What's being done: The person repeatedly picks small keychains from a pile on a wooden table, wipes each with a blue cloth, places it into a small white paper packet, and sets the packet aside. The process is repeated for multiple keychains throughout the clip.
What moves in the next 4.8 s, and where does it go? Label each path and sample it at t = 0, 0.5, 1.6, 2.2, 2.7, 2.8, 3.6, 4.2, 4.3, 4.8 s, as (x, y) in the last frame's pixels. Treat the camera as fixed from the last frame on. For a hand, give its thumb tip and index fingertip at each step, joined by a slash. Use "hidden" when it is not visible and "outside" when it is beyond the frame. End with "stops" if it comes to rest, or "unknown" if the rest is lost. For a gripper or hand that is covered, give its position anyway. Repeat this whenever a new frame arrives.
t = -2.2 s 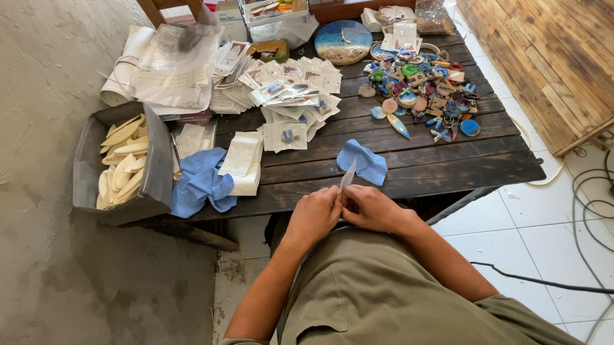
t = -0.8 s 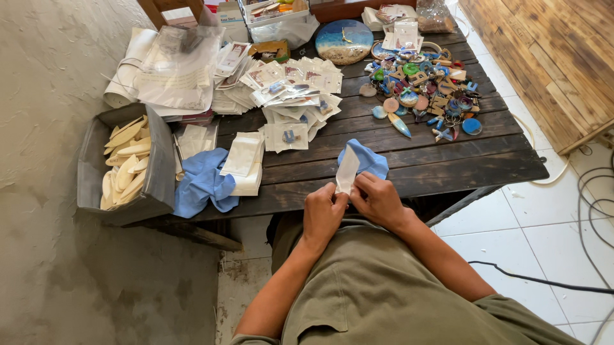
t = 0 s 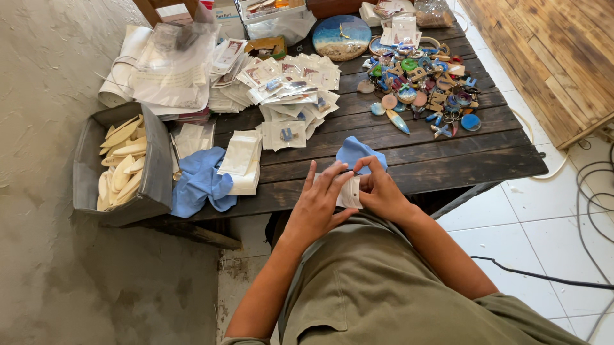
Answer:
white paper packet: (343, 191) (338, 193) (320, 174) (304, 188) stops
blue M-shaped keychain: (435, 118) (435, 118) (435, 118) (431, 114) (429, 111) (425, 115) (418, 130) stops
wooden N-shaped keychain: hidden hidden hidden hidden hidden hidden (435, 109) (432, 117) (432, 118) (432, 122)
left hand: (358, 208)/(353, 171) (350, 210)/(351, 175) (326, 180)/(326, 165) (291, 166)/(319, 167) stops
right hand: (350, 190)/(354, 171) (354, 204)/(351, 198) (374, 168)/(363, 161) (432, 121)/(442, 112) (436, 102)/(439, 97) (428, 111)/(432, 105) (438, 113)/(447, 102) (440, 112)/(440, 107) (439, 114)/(439, 110) (443, 103)/(445, 97)

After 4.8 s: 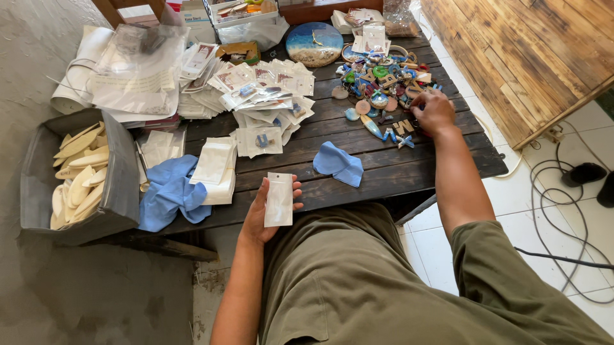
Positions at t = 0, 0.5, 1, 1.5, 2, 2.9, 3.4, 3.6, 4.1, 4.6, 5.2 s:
white paper packet: (279, 199) (283, 200) (318, 204) (318, 209) (314, 190) (283, 176) stops
small blue cloth: (339, 164) (339, 164) (339, 164) (339, 164) (339, 164) (339, 166) (322, 171) (323, 167) (325, 180) (329, 178) (332, 181)
round pink keychain: hidden (410, 99) (352, 162) (322, 197) (321, 169) (313, 161) (314, 169) (315, 167) (313, 172) (326, 168) (327, 172)
left hand: (265, 178)/(294, 178) (273, 180)/(298, 180) (307, 180)/(342, 183) (305, 183)/(340, 186) (312, 191)/(313, 191) (309, 163)/(310, 158) (315, 169)/(319, 164) (315, 170)/(317, 164) (318, 172)/(308, 160) (321, 174)/(319, 172) (318, 182)/(323, 187)
right hand: (411, 109)/(413, 103) (436, 74)/(437, 72) (366, 119)/(364, 116) (329, 155)/(328, 152) (339, 138)/(337, 134) (340, 156)/(342, 145) (320, 160)/(318, 154) (330, 153)/(323, 154) (322, 170)/(327, 168) (328, 167)/(332, 163) (323, 179)/(328, 168)

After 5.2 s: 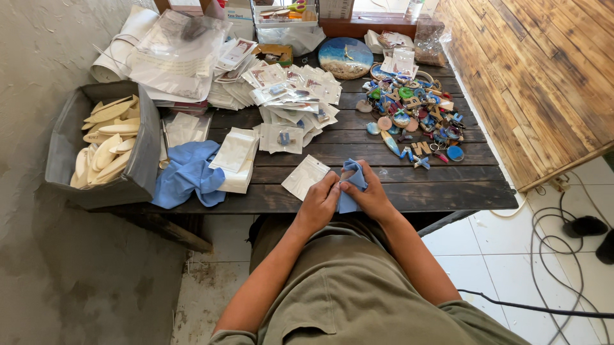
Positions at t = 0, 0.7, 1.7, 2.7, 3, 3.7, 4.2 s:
white paper packet: (304, 176) (304, 176) (332, 179) (336, 187) (331, 184) (344, 200) (331, 181)
small blue cloth: (351, 184) (356, 167) (360, 162) stops
round pink keychain: (346, 175) (342, 181) (346, 171) (338, 184) (329, 193) (347, 206) (336, 189)
left hand: (337, 184)/(340, 190) (335, 183)/(332, 187) (341, 186)/(328, 157) (346, 195)/(335, 167) (343, 194)/(328, 162) (332, 190)/(333, 188) (317, 169)/(317, 172)
right hand: (341, 182)/(347, 172) (355, 172)/(354, 148) (351, 171)/(352, 169) (351, 176)/(348, 175) (346, 185)/(346, 180) (339, 187)/(340, 188) (355, 168)/(351, 175)

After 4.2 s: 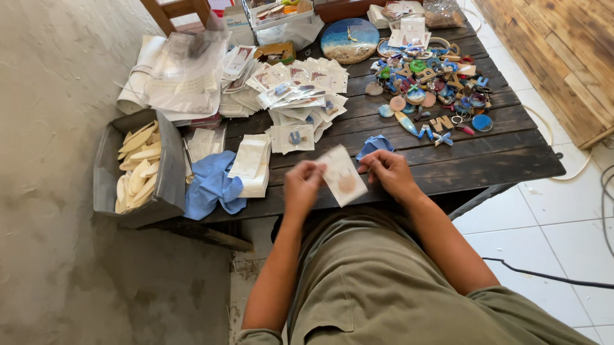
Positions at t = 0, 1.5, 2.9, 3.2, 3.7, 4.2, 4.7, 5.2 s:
white paper packet: (341, 175) (293, 120) stops
white paper packet: (250, 155) (242, 151) (321, 175) (333, 179) (333, 184) (320, 180) (334, 180) (335, 173)
round pink keychain: (345, 183) (301, 120) stops
left hand: (324, 166)/(324, 169) (232, 149)/(226, 152) (342, 196)/(335, 200) (341, 204)/(333, 211) (334, 203)/(327, 211) (337, 199)/(330, 209) (333, 199)/(328, 206) (350, 208)/(340, 199)
right hand: (365, 158)/(362, 166) (369, 156)/(366, 163) (342, 196)/(347, 196) (341, 205)/(342, 209) (337, 208)/(337, 208) (339, 199)/(342, 202) (342, 200)/(347, 205) (349, 200)/(343, 182)

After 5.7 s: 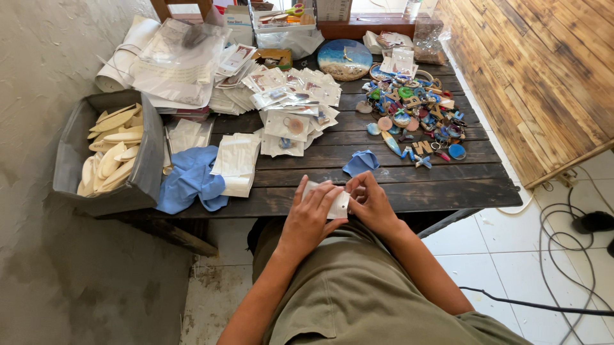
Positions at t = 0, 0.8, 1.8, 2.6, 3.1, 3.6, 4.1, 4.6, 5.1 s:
white paper packet: (328, 199) (325, 202) (327, 196) (309, 181) stops
small blue cloth: (361, 163) (361, 163) (361, 163) (361, 163) (361, 163) (354, 171) (363, 168) (339, 176) (332, 183)
blue and wood letter keychain: hidden hidden hidden (416, 106) (410, 108) (328, 178) (331, 179) (334, 183) (325, 185)
left hand: (349, 218)/(342, 186) (341, 209)/(327, 187) (333, 202)/(330, 185) (309, 187)/(303, 169) (308, 180)/(302, 160) (321, 174)/(324, 170) (324, 181)/(326, 173) (337, 194)/(334, 176) (330, 191)/(330, 175)
right hand: (346, 196)/(351, 187) (340, 207)/(337, 206) (345, 198)/(339, 174) (413, 116)/(408, 103) (413, 95)/(409, 96) (350, 161)/(346, 153) (364, 160)/(360, 155) (340, 172)/(332, 165) (334, 185)/(324, 171)

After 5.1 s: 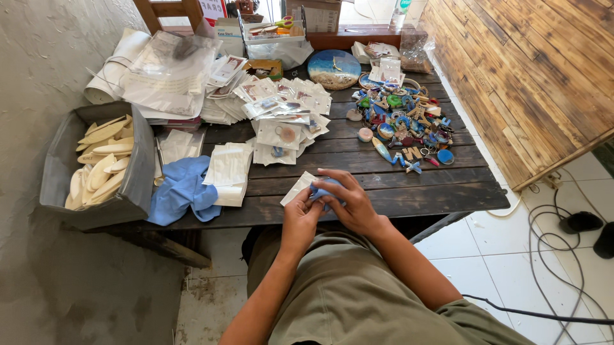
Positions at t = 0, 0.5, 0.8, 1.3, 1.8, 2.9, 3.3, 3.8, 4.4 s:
white paper packet: (299, 190) (299, 190) (299, 190) (299, 190) (299, 190) (299, 190) (310, 184) (317, 193) (317, 196)
small blue cloth: (325, 190) (327, 187) (328, 189) (338, 186) (334, 186) (355, 178) stops
blue and wood letter keychain: (318, 193) (323, 191) (323, 191) (327, 191) (329, 192) (333, 179) (349, 171) (335, 190) (330, 192)
left hand: (323, 198)/(323, 182) (323, 198)/(321, 181) (324, 199)/(321, 182) (326, 198)/(323, 185) (331, 202)/(329, 189) (329, 183)/(322, 175) (327, 193)/(298, 172) (329, 206)/(319, 174) (333, 209)/(328, 177)
right hand: (327, 192)/(316, 178) (329, 191)/(320, 176) (329, 189)/(321, 176) (334, 185)/(333, 178) (335, 181)/(332, 188) (341, 183)/(338, 165) (356, 172)/(357, 162) (341, 191)/(343, 181) (334, 195)/(337, 185)

